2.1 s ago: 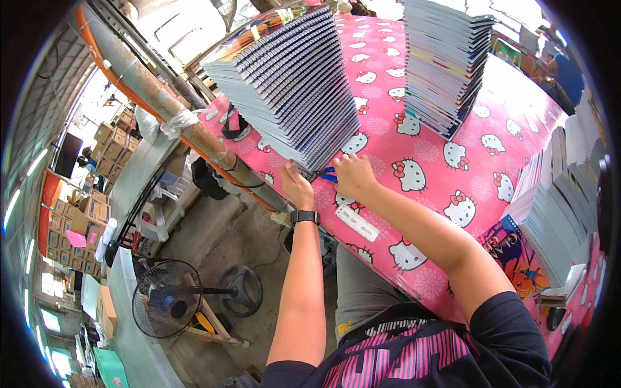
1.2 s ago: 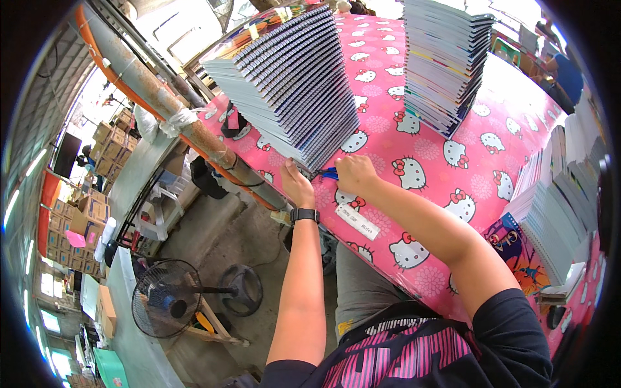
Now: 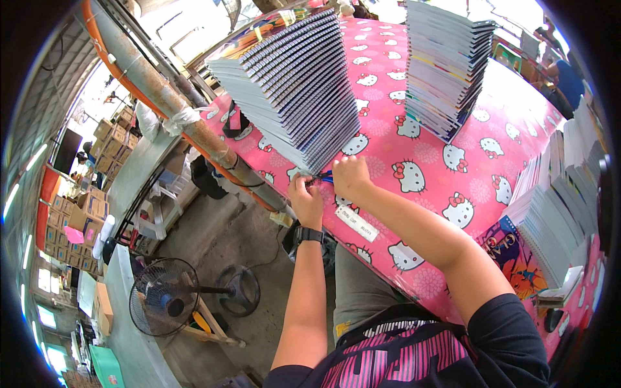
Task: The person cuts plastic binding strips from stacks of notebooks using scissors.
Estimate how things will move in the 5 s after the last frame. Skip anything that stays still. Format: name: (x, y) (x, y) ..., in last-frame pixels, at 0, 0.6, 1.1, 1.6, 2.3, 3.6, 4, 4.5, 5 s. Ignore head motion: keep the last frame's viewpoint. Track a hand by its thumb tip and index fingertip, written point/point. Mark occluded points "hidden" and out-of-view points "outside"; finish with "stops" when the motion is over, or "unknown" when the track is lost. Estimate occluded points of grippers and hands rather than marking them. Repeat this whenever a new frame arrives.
blue-handled cutting pliers: (326, 177) (325, 179) (361, 169) (355, 171) (367, 163) (287, 95) (289, 99) (280, 89) (283, 94)
left hand: (312, 185)/(307, 179) (309, 184)/(304, 178) (328, 173)/(296, 164) (319, 195)/(318, 194) (266, 203)/(266, 200) (222, 51)/(220, 50) stops
right hand: (339, 181)/(342, 170) (340, 184)/(341, 177) (359, 177)/(363, 166) (357, 180)/(359, 168) (359, 171)/(364, 164) (272, 82)/(270, 85) (281, 94)/(277, 97) (281, 102)/(282, 69) (276, 107)/(279, 86)

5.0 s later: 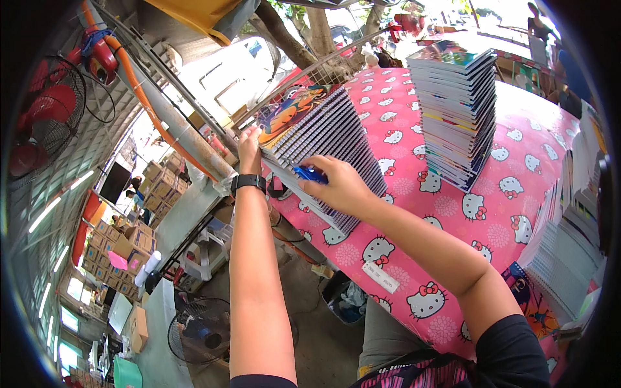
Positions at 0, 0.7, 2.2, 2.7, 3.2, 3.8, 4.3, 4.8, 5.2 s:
blue-handled cutting pliers: (309, 174) (308, 177) (317, 192) (316, 182) (315, 186) (321, 191) (362, 251) (382, 251) (333, 189)
right hand: (303, 185)/(305, 166) (310, 188)/(310, 178) (313, 182)/(307, 190) (315, 194)/(314, 175) (319, 190)/(316, 181) (323, 203)/(321, 181) (363, 241)/(367, 244) (383, 262)/(390, 245) (340, 206)/(336, 180)

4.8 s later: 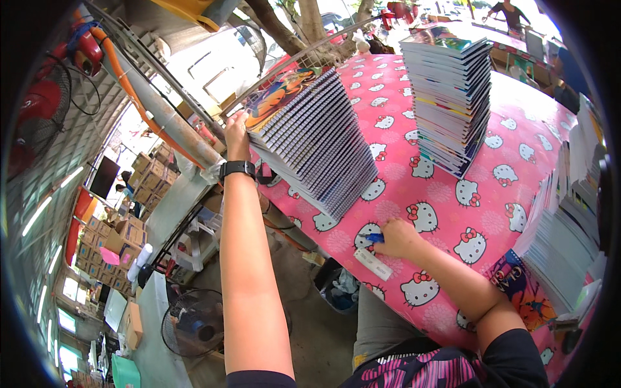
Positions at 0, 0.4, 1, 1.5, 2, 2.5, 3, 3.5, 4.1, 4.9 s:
blue-handled cutting pliers: (374, 238) (322, 174) (313, 178) (324, 185) (326, 188) (328, 193) stops
right hand: (374, 249)/(382, 231) (330, 191)/(325, 164) (321, 189)/(316, 175) (326, 187)/(320, 185) (328, 195)/(323, 183) (334, 194)/(324, 190) (331, 197)/(327, 193) (336, 204)/(328, 177) (335, 205)/(329, 184) (337, 209)/(330, 182)

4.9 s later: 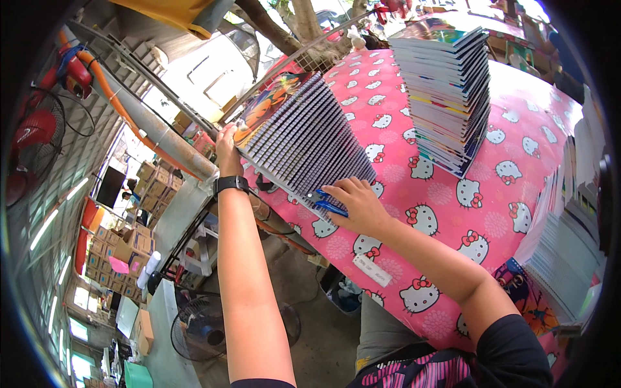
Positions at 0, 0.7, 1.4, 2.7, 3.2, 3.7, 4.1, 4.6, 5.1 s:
blue-handled cutting pliers: (327, 202) (328, 204) (333, 205) (338, 208) (338, 207) (340, 212) (360, 234) (370, 226) (346, 205)
left hand: (233, 125)/(235, 121) (232, 125)/(236, 120) (232, 125)/(235, 118) (231, 125)/(236, 119) (231, 125)/(236, 120) (232, 124)/(235, 119) (225, 124)/(224, 122) (328, 225)/(308, 226) (317, 224)/(307, 231)
right hand: (335, 216)/(326, 190) (337, 217)/(329, 193) (340, 219)/(330, 194) (340, 209)/(335, 205) (345, 220)/(337, 198) (340, 206)/(338, 215) (362, 242)/(361, 224) (370, 230)/(368, 217) (348, 215)/(345, 196)

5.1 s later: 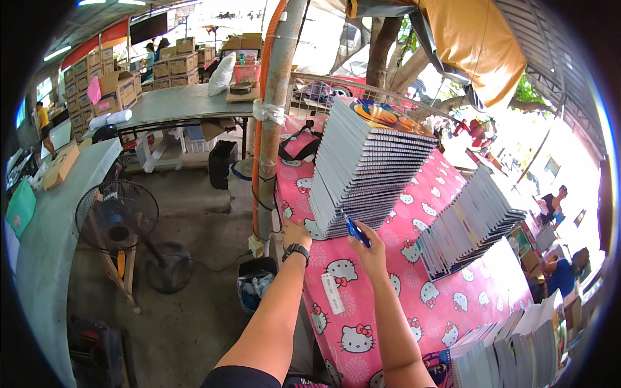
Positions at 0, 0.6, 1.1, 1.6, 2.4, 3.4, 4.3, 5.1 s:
blue-handled cutting pliers: (354, 230) (355, 229) (349, 231) (353, 235) (346, 237) (347, 235) (347, 239) (347, 241)
right hand: (350, 238)/(358, 223) (352, 238)/(359, 223) (345, 241)/(354, 223) (345, 244)/(353, 231) (348, 237)/(342, 234) (344, 247)/(356, 227) stops

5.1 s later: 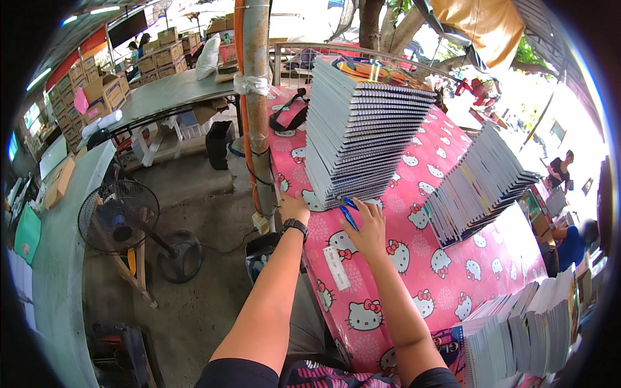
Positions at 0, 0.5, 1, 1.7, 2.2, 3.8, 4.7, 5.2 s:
right hand: (344, 222)/(355, 199) (346, 219)/(347, 213) (340, 226)/(351, 205) (339, 223)/(350, 205) (341, 219)/(346, 213) (340, 227)/(351, 208) (348, 210)/(342, 222) (340, 229)/(350, 211)

